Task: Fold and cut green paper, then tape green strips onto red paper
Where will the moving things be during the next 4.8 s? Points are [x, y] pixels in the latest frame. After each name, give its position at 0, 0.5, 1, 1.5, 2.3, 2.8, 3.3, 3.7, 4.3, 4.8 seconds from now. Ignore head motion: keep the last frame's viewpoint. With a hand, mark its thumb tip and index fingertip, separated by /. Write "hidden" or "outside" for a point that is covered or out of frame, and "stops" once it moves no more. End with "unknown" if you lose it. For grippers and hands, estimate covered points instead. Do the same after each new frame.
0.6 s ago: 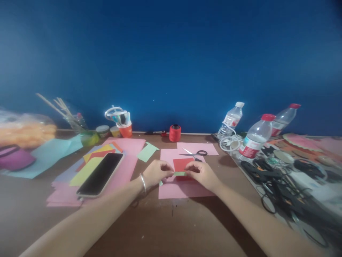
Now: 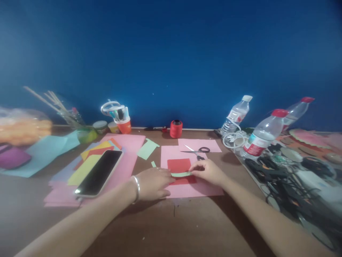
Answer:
light green paper strip: [181, 174] [177, 184] [179, 184] [179, 184] [179, 185] [178, 185] [180, 173] stops
white tape roll: [110, 106] [110, 106] [110, 106] [110, 106] [110, 106] [110, 106] [110, 106] [109, 107] [100, 93] [154, 136]
left hand: [170, 193]/[177, 183] [162, 193]/[168, 187] [161, 195]/[171, 188] [162, 195]/[171, 189] [162, 194]/[171, 188] [160, 197]/[170, 189] [132, 154]/[140, 150] [102, 109]/[100, 106] [96, 95]/[95, 93] [143, 138]/[147, 137]
right hand: [193, 172]/[190, 172] [190, 181]/[186, 182] [192, 183]/[188, 184] [193, 183]/[190, 185] [194, 184]/[191, 187] [194, 184]/[188, 185] [195, 177]/[188, 180] [193, 178]/[187, 182] [192, 179]/[186, 183] [190, 181]/[187, 184]

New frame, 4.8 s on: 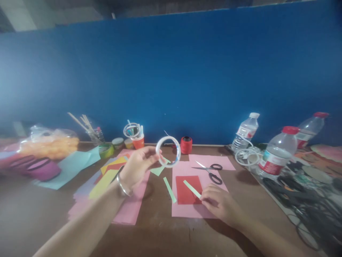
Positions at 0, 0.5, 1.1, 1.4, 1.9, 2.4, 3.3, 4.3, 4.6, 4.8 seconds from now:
white tape roll: [168, 151] [185, 170] [180, 172] [178, 173] [171, 162] [168, 156] [180, 176] [181, 184] [178, 183] [179, 177]
left hand: [161, 154]/[163, 152] [174, 179]/[179, 178] [166, 168]/[171, 166] [166, 168]/[171, 166] [164, 160]/[165, 159] [161, 159]/[162, 156] [168, 170]/[173, 167] [182, 191]/[185, 187] [187, 203]/[185, 182] [181, 187]/[174, 196]
right hand: [205, 199]/[202, 203] [204, 181]/[200, 173] [193, 163]/[193, 164] [187, 173]/[187, 175] [201, 160]/[202, 164] [232, 148]/[229, 148] [189, 176]/[185, 172] [187, 173]/[189, 176] [187, 177]/[188, 180] [193, 168]/[195, 173]

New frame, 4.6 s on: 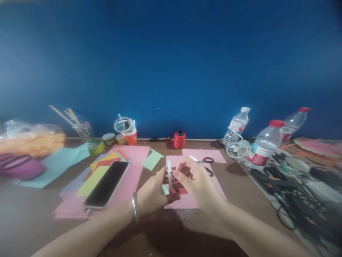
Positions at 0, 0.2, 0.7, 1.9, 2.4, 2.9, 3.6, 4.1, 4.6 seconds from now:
white tape roll: [170, 177] [171, 171] [167, 178] [156, 165] [155, 166] [149, 160] [147, 162] [152, 167] [153, 169]
black-handled scissors: [202, 163] [202, 163] [202, 163] [202, 163] [202, 162] [200, 162] [176, 186] [172, 185] [173, 184]
left hand: [178, 196]/[176, 176] [173, 181]/[165, 190] [165, 169]/[166, 177] [157, 166]/[159, 166] [157, 166]/[158, 167] [153, 160]/[153, 161] [151, 160]/[151, 160] [155, 165]/[156, 166] [157, 168]/[158, 167]
right hand: [178, 171]/[179, 173] [185, 162]/[186, 167] [197, 154]/[201, 157] [198, 158]/[199, 160] [207, 165]/[206, 163] [206, 165]/[206, 164] [168, 192]/[180, 195] [165, 193]/[178, 202] [163, 196]/[180, 201]

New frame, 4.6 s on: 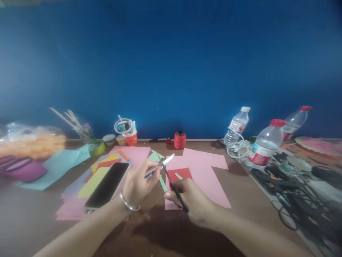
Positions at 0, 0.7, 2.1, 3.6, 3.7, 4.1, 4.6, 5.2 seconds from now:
black-handled scissors: [173, 185] [174, 186] [180, 173] [198, 165] stops
white strip of tape: hidden [163, 163] [169, 164] [160, 177] [162, 180] [165, 185] [166, 186] [168, 189]
left hand: [157, 169]/[158, 168] [158, 169]/[159, 167] [163, 167]/[165, 153] [163, 166]/[159, 174] [164, 167]/[158, 178] [167, 173]/[163, 184] [167, 173]/[162, 187] [168, 175]/[162, 188]
right hand: [164, 197]/[180, 202] [165, 195]/[183, 198] [175, 180]/[191, 192] unknown

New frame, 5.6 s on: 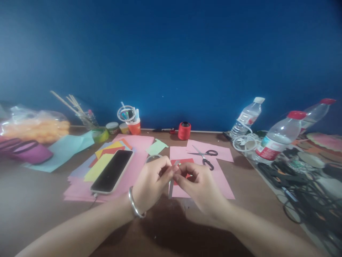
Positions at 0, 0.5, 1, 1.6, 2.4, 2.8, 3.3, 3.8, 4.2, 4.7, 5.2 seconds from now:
light green paper strip: [190, 173] [190, 173] [190, 173] [190, 173] [190, 173] [190, 173] [190, 173] [190, 173] [190, 174] [187, 156] [185, 163]
white strip of tape: [172, 180] [172, 180] [168, 176] [168, 174] [169, 176] [169, 178] [171, 185] [202, 183] [228, 155] [202, 154] [184, 167]
left hand: [175, 166]/[168, 177] [176, 167]/[167, 178] [171, 159]/[168, 171] [171, 166]/[173, 156] [172, 167]/[174, 158] [174, 167]/[174, 157] [183, 172]/[180, 163] [166, 153]/[173, 158] [180, 167]/[184, 167] [179, 157]/[180, 159] [184, 159]/[186, 161]
right hand: [176, 174]/[177, 183] [183, 177]/[183, 182] [206, 150]/[205, 152] [219, 145]/[214, 146] [213, 147]/[210, 144] [208, 145]/[207, 146] [181, 172]/[179, 172] [209, 168]/[208, 170] [225, 142]/[227, 145] [207, 153]/[207, 156] [187, 165]/[187, 170]

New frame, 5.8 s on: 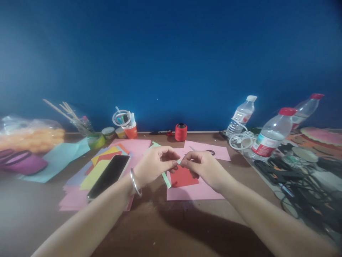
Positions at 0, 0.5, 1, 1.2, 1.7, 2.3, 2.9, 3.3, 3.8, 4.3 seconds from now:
left hand: [179, 162]/[180, 159] [177, 159]/[178, 161] [177, 161]/[178, 165] [177, 161]/[179, 164] [177, 162]/[179, 165] [178, 162]/[180, 165] [179, 162]/[179, 166] [179, 162]/[179, 166] stops

